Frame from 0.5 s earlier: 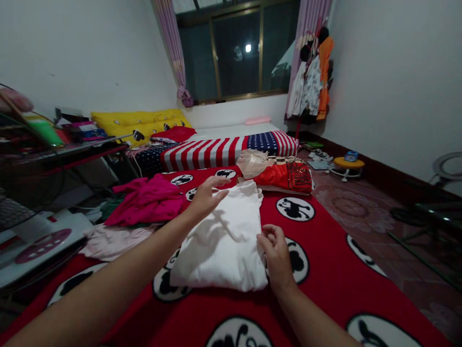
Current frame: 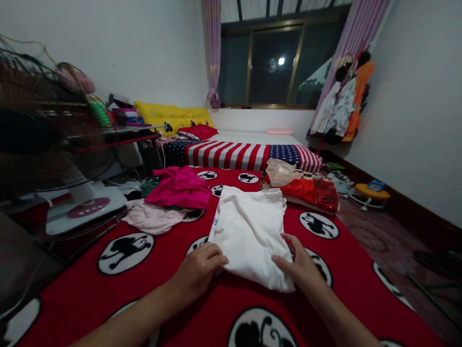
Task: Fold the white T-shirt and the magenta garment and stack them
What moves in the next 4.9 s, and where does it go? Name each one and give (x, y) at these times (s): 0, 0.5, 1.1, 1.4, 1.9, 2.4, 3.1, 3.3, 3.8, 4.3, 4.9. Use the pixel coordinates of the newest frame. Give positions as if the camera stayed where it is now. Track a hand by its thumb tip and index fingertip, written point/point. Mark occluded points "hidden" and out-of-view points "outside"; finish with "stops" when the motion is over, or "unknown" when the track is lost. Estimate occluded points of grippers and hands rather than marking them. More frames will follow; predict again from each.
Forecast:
white T-shirt: (250, 234) (251, 260) (243, 259) (241, 254) (233, 255) (233, 252) (254, 261) (253, 258) stops
left hand: (217, 259)/(229, 261) (224, 346)/(225, 346) (209, 296)/(215, 263) (216, 296)/(217, 258) (216, 319)/(204, 332) (206, 312)/(211, 305) (210, 297)/(210, 308) (207, 301)/(202, 311) (208, 299)/(206, 304) (222, 210)/(223, 195) (231, 199)/(231, 199)
right hand: (273, 251)/(279, 234) (297, 294)/(297, 289) (229, 220)/(224, 215) (250, 206)/(251, 202) (244, 174)/(246, 172) (222, 192)/(223, 191) (284, 215)/(290, 216) (285, 200)/(288, 200) (279, 193)/(283, 194) (274, 205)/(279, 197) (279, 208)/(279, 204)

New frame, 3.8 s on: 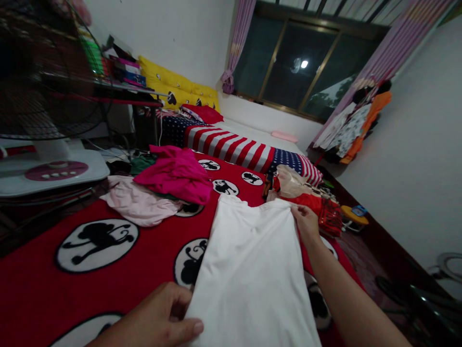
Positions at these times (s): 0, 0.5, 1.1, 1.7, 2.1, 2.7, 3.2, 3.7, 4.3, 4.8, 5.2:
white T-shirt: (256, 272) (250, 267) (247, 268) (246, 273) (249, 270) (254, 275) (255, 276) (261, 280) (250, 264) (252, 261) (254, 265)
left hand: (202, 330)/(196, 331) (228, 215)/(230, 197) (236, 201)/(235, 201) (238, 217)/(236, 203) (213, 273)/(216, 261) outside/(212, 316) (194, 338)/(199, 321) outside/(283, 324) outside/(278, 279) outside/(285, 289) (279, 327)/(274, 293)
right hand: (291, 207)/(292, 208) (282, 219)/(286, 210) (285, 222)/(284, 217) (272, 234)/(276, 220) (303, 275)/(299, 267) outside outside outside (304, 285)/(302, 293) (309, 289)/(305, 287) (285, 295)/(285, 297)

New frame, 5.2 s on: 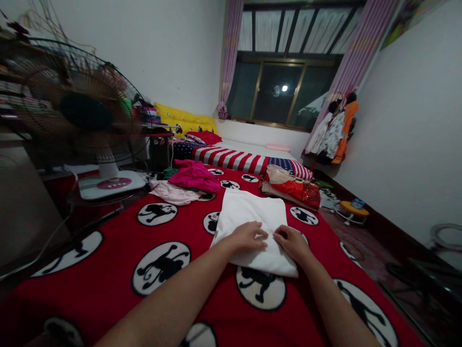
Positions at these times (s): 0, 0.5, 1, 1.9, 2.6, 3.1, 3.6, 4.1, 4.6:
white T-shirt: (254, 224) (256, 226) (256, 228) (254, 224) (262, 225) (267, 226) (273, 224) (269, 225) (269, 225)
left hand: (270, 244)/(267, 233) (219, 203)/(220, 206) (220, 202)/(220, 205) (217, 197)/(219, 199) (210, 192)/(215, 195) (213, 194)/(215, 196) (244, 222)/(244, 225) (232, 240)/(235, 236) (217, 230)/(226, 237)
right hand: (275, 234)/(276, 238) (231, 261)/(231, 254) (233, 256)/(232, 259) (251, 248)/(241, 241) unknown

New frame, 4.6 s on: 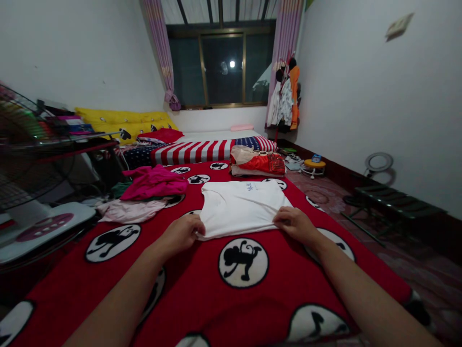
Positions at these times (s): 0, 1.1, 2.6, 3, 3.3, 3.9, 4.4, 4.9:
left hand: (189, 234)/(202, 236) (264, 226)/(278, 218) (265, 227)/(279, 218) (264, 226)/(279, 218) (262, 228)/(280, 222) (269, 225)/(271, 228) (269, 228)/(273, 226) (263, 215)/(266, 212)
right hand: (276, 223)/(274, 225) (276, 185)/(274, 185) (271, 179)/(275, 181) (269, 181)/(272, 182) (279, 189)/(287, 196) (298, 218)/(297, 221) (304, 218)/(302, 219) (300, 209)/(298, 207)

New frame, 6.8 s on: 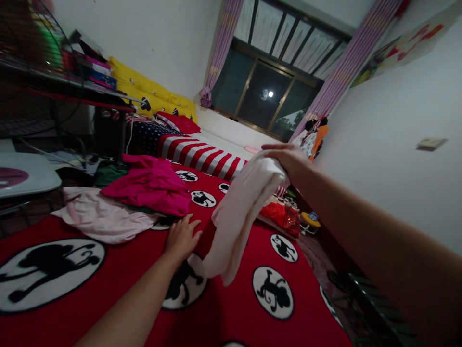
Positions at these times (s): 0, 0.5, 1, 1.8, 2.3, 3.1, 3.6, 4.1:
white T-shirt: (238, 212) (279, 189) (273, 207) (276, 209) stops
magenta garment: (150, 186) (150, 186) (150, 186) (150, 186) (150, 186) (150, 187) (163, 188) (242, 265)
left hand: (198, 230)/(200, 221) (198, 229)/(200, 222) (198, 228)/(200, 222) (200, 231)/(200, 221) (198, 241)/(201, 226) (199, 216)/(200, 213) (222, 198)/(223, 197) (227, 269)/(229, 239)
right hand: (266, 154)/(265, 148) (307, 174)/(308, 171) (261, 200)/(261, 196) (221, 285)/(220, 263) (224, 287)/(221, 269) (226, 286)/(223, 271) (233, 277)/(231, 263) (267, 267)/(259, 254)

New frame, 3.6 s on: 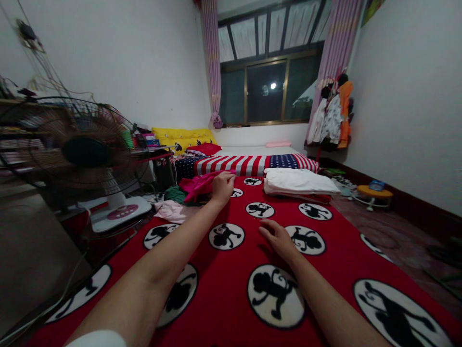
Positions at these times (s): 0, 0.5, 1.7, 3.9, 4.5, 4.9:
magenta garment: (201, 186) (271, 225) (263, 215) (270, 199) (264, 210) (264, 212)
left hand: (234, 177)/(237, 178) (256, 225)/(253, 206) (240, 203)/(238, 203) (218, 177)/(228, 182) (249, 222)/(248, 217) (252, 226)/(255, 223)
right hand: (260, 227)/(258, 222) (283, 214)/(277, 210) (278, 215)/(288, 200) (315, 203)/(320, 189) (261, 248)/(251, 222) (274, 225)/(271, 217)

